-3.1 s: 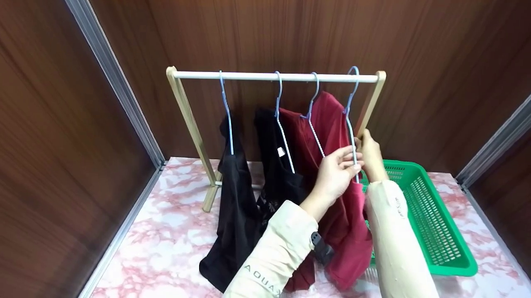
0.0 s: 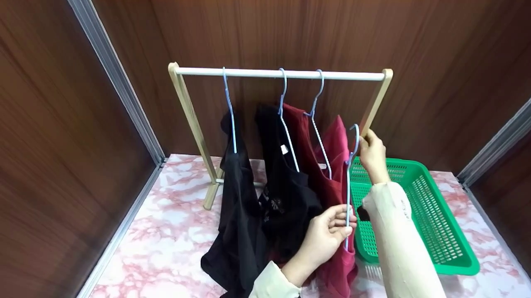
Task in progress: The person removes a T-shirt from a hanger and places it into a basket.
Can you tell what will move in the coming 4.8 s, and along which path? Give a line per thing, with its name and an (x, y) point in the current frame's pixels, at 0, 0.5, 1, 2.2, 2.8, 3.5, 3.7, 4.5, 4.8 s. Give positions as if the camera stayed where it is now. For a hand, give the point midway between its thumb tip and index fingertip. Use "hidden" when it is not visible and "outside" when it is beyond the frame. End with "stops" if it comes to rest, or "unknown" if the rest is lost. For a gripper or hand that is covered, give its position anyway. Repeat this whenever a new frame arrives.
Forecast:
pink-red T-shirt: hidden (342, 196) (342, 197) (344, 233) (339, 228) (339, 218) (336, 220) (334, 221) (334, 224)
light blue wire hanger: hidden (349, 177) (349, 176) (343, 180) (331, 182) (333, 182) (331, 184) (324, 198) (327, 196)

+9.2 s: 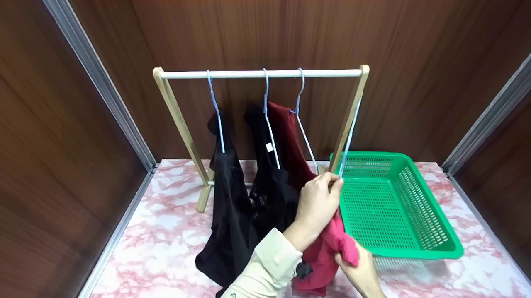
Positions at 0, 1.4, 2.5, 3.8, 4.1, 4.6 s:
pink-red T-shirt: (330, 247) (321, 265) (311, 259) (316, 235) (347, 196) (407, 159)
light blue wire hanger: (341, 170) (326, 178) (313, 176) (325, 140) (326, 135) (327, 126)
left hand: (346, 177) (323, 192) (310, 191) (336, 146) (336, 139) (335, 127)
right hand: (341, 244) (336, 257) (316, 248) (330, 214) (356, 188) (426, 149)

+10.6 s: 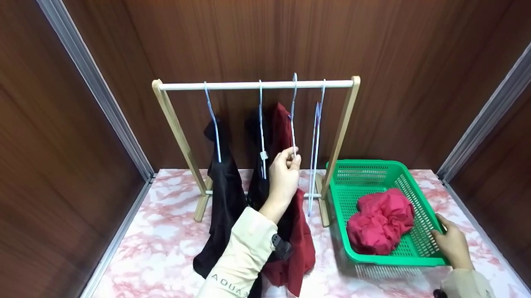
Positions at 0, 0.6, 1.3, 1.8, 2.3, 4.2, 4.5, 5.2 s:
dark red T-shirt: (299, 219) (296, 218) (296, 221) (295, 230) (294, 230) (301, 242) (302, 242) (298, 238)
light blue wire hanger: (293, 131) (293, 134) (293, 162) (288, 184) (283, 186) (298, 216) (299, 209) (293, 204)
left hand: (302, 150) (301, 154) (296, 181) (292, 201) (288, 199) (307, 208) (306, 201) (299, 204)

